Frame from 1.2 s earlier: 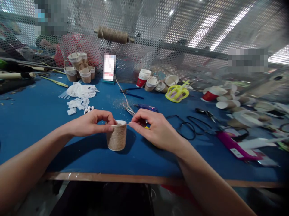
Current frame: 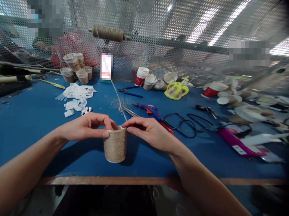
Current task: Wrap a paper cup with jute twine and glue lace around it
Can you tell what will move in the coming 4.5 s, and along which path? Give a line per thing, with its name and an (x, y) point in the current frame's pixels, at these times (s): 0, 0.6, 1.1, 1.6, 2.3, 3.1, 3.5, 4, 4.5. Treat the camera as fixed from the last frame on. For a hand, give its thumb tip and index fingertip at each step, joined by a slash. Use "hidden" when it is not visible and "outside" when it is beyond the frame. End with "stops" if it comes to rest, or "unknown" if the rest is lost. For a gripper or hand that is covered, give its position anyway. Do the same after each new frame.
twine-wrapped paper cup: (115, 145) (114, 142) (112, 137) (114, 142) (117, 143) (114, 138) (114, 139) (112, 139) (108, 136)
jute twine strand: (121, 108) (125, 108) (125, 108) (125, 108) (123, 108) (121, 108) (123, 109) (120, 108) (132, 91)
left hand: (111, 134)/(109, 134) (110, 131)/(108, 132) (111, 128)/(109, 130) (109, 132)/(109, 132) (110, 131)/(109, 132) (117, 136)/(114, 135) (116, 136)/(114, 135) (115, 129)/(115, 132) (109, 123)/(106, 127)
right hand: (126, 129)/(121, 128) (132, 129)/(129, 130) (132, 131)/(132, 134) (130, 128)/(130, 131) (128, 128)/(126, 131) (123, 127)/(119, 128) (124, 127)/(121, 130) (121, 127)/(118, 130) (138, 114)/(137, 117)

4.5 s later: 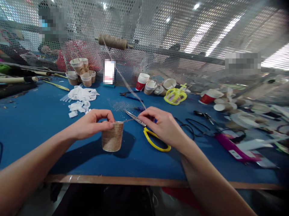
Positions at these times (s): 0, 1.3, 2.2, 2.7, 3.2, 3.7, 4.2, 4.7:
twine-wrapped paper cup: (112, 136) (119, 135) (119, 134) (119, 127) stops
blue hot glue gun: (146, 111) (146, 111) (151, 111) (154, 113) (151, 127) (152, 127) (151, 127) hidden
jute twine strand: (135, 95) (113, 105) (113, 103) stops
right hand: (140, 116)/(139, 120) (121, 124)/(121, 126) (150, 114)/(151, 113) (145, 121)/(144, 122) (140, 133)/(148, 143) (141, 132)/(139, 132) (141, 132)/(140, 136) unknown

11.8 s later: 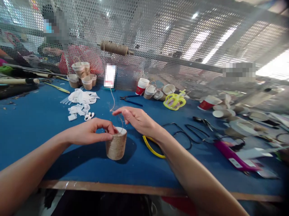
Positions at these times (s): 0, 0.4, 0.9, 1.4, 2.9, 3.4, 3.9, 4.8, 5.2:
twine-wrapped paper cup: (116, 144) (115, 141) (116, 143) (117, 146) (120, 130) (120, 137) (119, 130) (117, 137) (115, 138)
jute twine strand: (114, 110) (120, 109) (121, 111) (122, 112) (119, 108) (119, 108) (117, 108) stops
left hand: (114, 136)/(110, 139) (113, 131)/(111, 134) (114, 133)/(112, 137) (112, 135)/(112, 138) (124, 148)/(125, 166) unknown
right hand: (123, 110)/(116, 116) (130, 128)/(134, 131) (130, 130)/(131, 133) (129, 131)/(123, 130) (131, 128)/(129, 132) (131, 129)/(129, 133) (131, 128)/(129, 134) (127, 126)/(121, 123) (125, 127)/(122, 125)

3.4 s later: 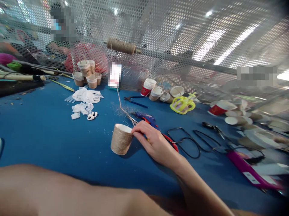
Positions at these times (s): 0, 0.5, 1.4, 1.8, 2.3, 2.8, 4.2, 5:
twine-wrapped paper cup: (121, 140) (121, 133) (118, 140) (116, 140) (116, 139) (119, 125) (123, 149) (120, 134)
jute twine strand: (121, 109) (119, 109) (119, 109) (118, 109) (119, 109) (124, 105) (122, 109) (113, 106)
right hand: (134, 132)/(131, 136) (134, 131)/(131, 137) (130, 129)/(123, 125) (128, 129)/(124, 127) (127, 132)/(124, 128) (129, 127)/(131, 131) (131, 123)/(128, 129) (150, 119)/(155, 124)

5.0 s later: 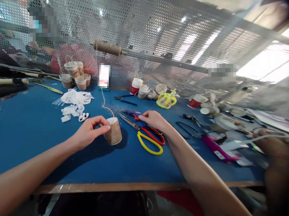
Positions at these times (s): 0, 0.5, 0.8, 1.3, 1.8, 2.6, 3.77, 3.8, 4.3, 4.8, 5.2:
blue hot glue gun: (136, 115) (145, 108) (141, 121) (139, 127) (140, 127) (139, 129) (140, 129) (140, 129) (140, 129) (141, 126) (142, 124)
right hand: (140, 116)/(145, 120) (140, 117)/(145, 119) (134, 129)/(133, 131) (131, 133)/(130, 135) (133, 134)/(132, 136) (132, 134)/(130, 137) (133, 133)/(131, 135) (133, 133)/(131, 136) (132, 134)/(131, 135) (134, 133)/(134, 136) (134, 131)/(133, 134)

